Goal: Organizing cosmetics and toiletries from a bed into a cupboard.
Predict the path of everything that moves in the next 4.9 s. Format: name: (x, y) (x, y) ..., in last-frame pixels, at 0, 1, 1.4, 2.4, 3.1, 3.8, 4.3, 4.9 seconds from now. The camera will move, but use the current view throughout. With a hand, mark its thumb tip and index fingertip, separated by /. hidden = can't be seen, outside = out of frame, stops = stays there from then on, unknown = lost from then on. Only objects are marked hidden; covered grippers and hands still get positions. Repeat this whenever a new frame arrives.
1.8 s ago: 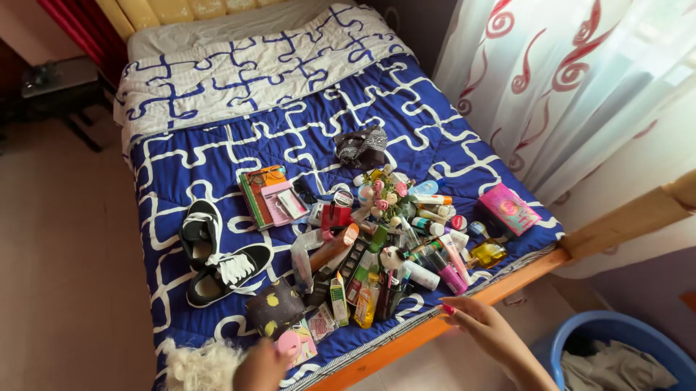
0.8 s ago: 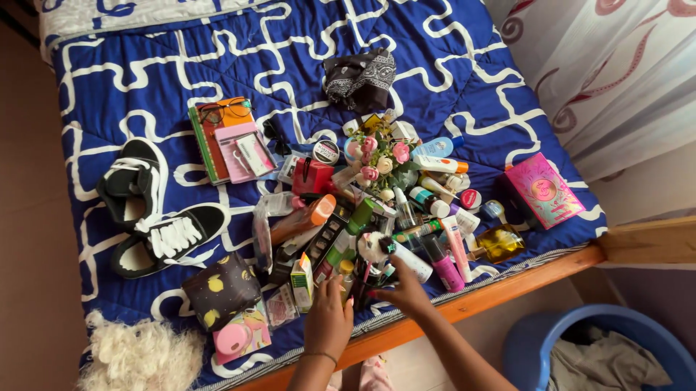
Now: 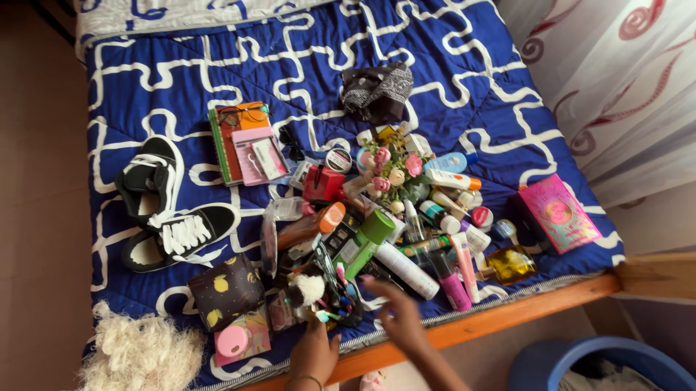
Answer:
green olive oil spray can: (363, 244) (382, 251) (314, 263) (267, 254) (316, 284) (240, 323) (304, 311) (392, 296)
orange lotion bottle: (311, 226) (311, 226) (311, 226) (363, 189) (351, 256) (282, 290) (305, 279) (350, 259)
white deodorant can with blue cap: (405, 269) (405, 269) (405, 269) (405, 269) (409, 273) (414, 276) (404, 259) (453, 267)
toothbrush holder with white pompom: (327, 293) (340, 302) stops
left hand: (338, 338)/(324, 321) (393, 285)/(359, 241) (351, 277)/(332, 263) (298, 285)/(279, 257) (326, 336)/(320, 263) (263, 342)/(259, 311) unknown
right hand: (385, 315)/(367, 280) (365, 280)/(386, 234) (359, 240)/(351, 201) (356, 194)/(363, 154) (298, 191)/(294, 173) (377, 274)/(398, 259) (406, 284)/(419, 264) (443, 290)/(447, 258)

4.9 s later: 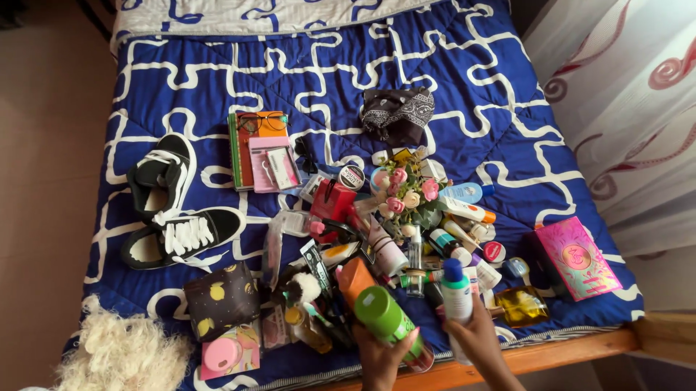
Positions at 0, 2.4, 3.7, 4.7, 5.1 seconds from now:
orange lotion bottle: (356, 283) (354, 337) hidden hidden hidden
white and pink bottle with black cap: (385, 249) outside hidden hidden hidden
bunch of hair bands: (382, 244) outside hidden hidden hidden
right hand: (446, 326)/(453, 292) outside unknown

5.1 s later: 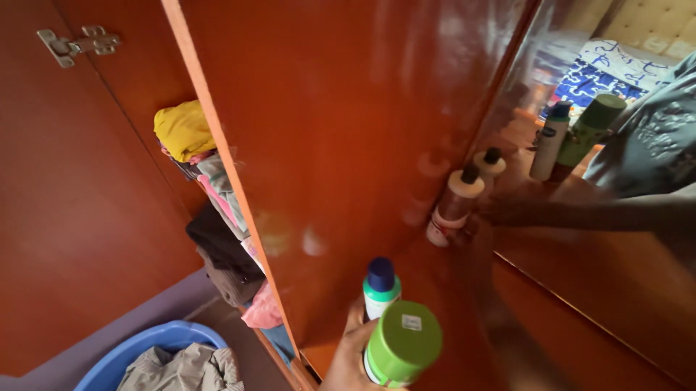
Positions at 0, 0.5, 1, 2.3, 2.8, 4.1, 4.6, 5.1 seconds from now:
green olive oil spray can: (399, 346) (420, 355) (394, 328) (438, 228) (447, 200) (462, 214) (454, 203) (453, 205)
white deodorant can with blue cap: (381, 293) (415, 315) (451, 330) (450, 321) stops
white and pink bottle with black cap: (455, 206) (460, 213) (460, 213) (486, 235) (513, 245) (505, 245) stops
bunch of hair bands: (445, 225) (451, 232) (451, 232) (481, 252) (503, 261) (497, 261) stops
left hand: (415, 379)/(408, 317) outside/(429, 321) (414, 371)/(399, 308) (470, 261)/(440, 220) (456, 220)/(441, 228) (505, 167)/(480, 162) (494, 139)/(480, 140) (472, 160)/(481, 151)
right hand: (448, 234)/(452, 219) (440, 368)/(445, 334) (443, 360)/(440, 318) (481, 232)/(492, 195) (494, 253)/(520, 200) (487, 254)/(507, 203) stops

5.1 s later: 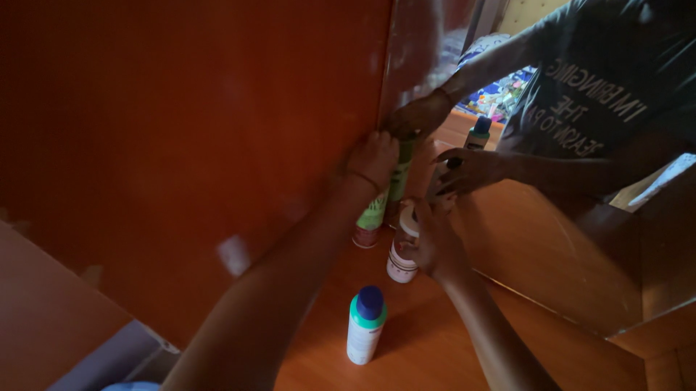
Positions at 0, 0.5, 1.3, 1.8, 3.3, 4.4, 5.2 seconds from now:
green olive oil spray can: (373, 209) (375, 204) (378, 186) stops
white deodorant can with blue cap: (367, 327) (367, 327) (367, 327) (367, 327) (330, 313) stops
white and pink bottle with black cap: (407, 243) (408, 244) (369, 230) (357, 227) (352, 230) (447, 334) (437, 323)
bunch of hair bands: (402, 262) (404, 263) (364, 249) (354, 247) (349, 248) outside outside
left hand: (382, 162)/(388, 152) (391, 155)/(393, 152) (362, 275)/(356, 248) (358, 283)/(346, 251) (351, 336)/(329, 308) (416, 335)/(431, 326) outside
right hand: (401, 253)/(409, 202) (402, 251)/(410, 203) (370, 233)/(367, 189) (363, 235)/(355, 183) (361, 317)/(356, 305) (463, 271)/(449, 213) (445, 268)/(427, 248)

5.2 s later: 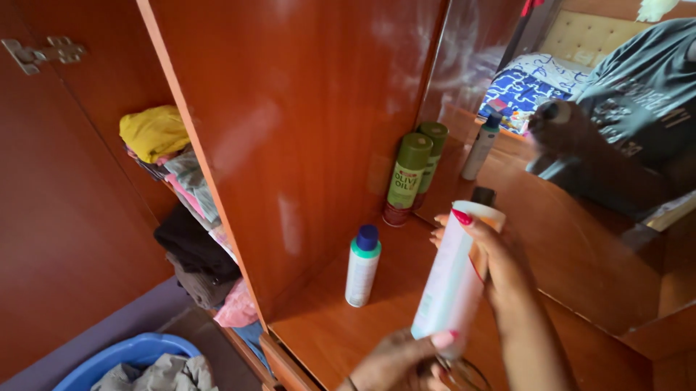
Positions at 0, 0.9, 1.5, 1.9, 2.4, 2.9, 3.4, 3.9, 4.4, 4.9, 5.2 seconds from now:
white and pink bottle with black cap: (458, 277) (420, 254) stops
bunch of hair bands: (462, 373) (401, 342) (400, 295) (411, 305) (411, 305) (396, 315) (412, 267) (405, 222) (397, 310) (387, 324) (403, 317)
left hand: (441, 340)/(452, 345) (391, 341)/(398, 332) (379, 287)/(392, 283) (387, 300)/(396, 285) (396, 305)/(402, 307) (381, 315)/(381, 315) (373, 288)/(332, 261) (372, 285)/(347, 252) (362, 300)/(367, 268) (374, 307)/(377, 298) (364, 309)/(371, 299)
right hand: (470, 228)/(454, 217) (420, 254)/(447, 212) (414, 311)/(416, 283) (439, 311)/(429, 304) (435, 294)/(423, 297) (415, 317)/(412, 313) (415, 263)/(411, 249) (434, 234)/(410, 213) (409, 304)/(390, 305) (389, 328)/(379, 324) (411, 318)/(402, 313)

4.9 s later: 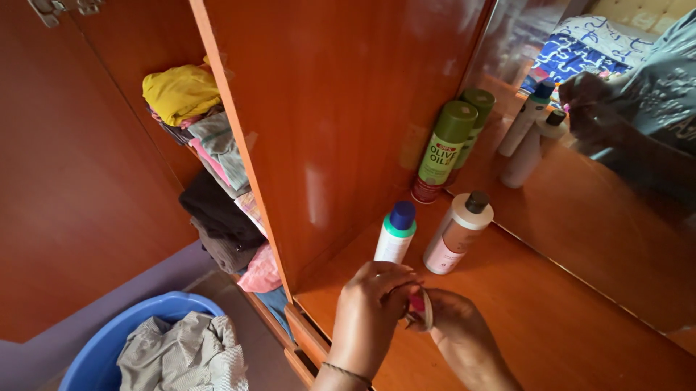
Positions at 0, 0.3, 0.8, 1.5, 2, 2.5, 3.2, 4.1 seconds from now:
white deodorant can with blue cap: (395, 237) (395, 237) (395, 237) (388, 232) (428, 194) (452, 195) (455, 230) (438, 268)
bunch of hair bands: (422, 307) (438, 300) (443, 291) (461, 293) (493, 252) (510, 250) (529, 285) (473, 288)
left hand: (410, 290)/(414, 280) (396, 290)/(404, 280) (405, 301)/(396, 296) (407, 238)/(379, 226) (425, 196)/(407, 180) (418, 172)/(431, 170) (403, 190)/(425, 193) (419, 243)/(419, 239)
right hand: (421, 310)/(410, 305) (445, 301)/(434, 295) (457, 290)/(432, 268) (457, 291)/(451, 251) (457, 266)/(490, 221) (489, 271)/(517, 210) (481, 308)/(527, 240) (521, 310)/(492, 257)

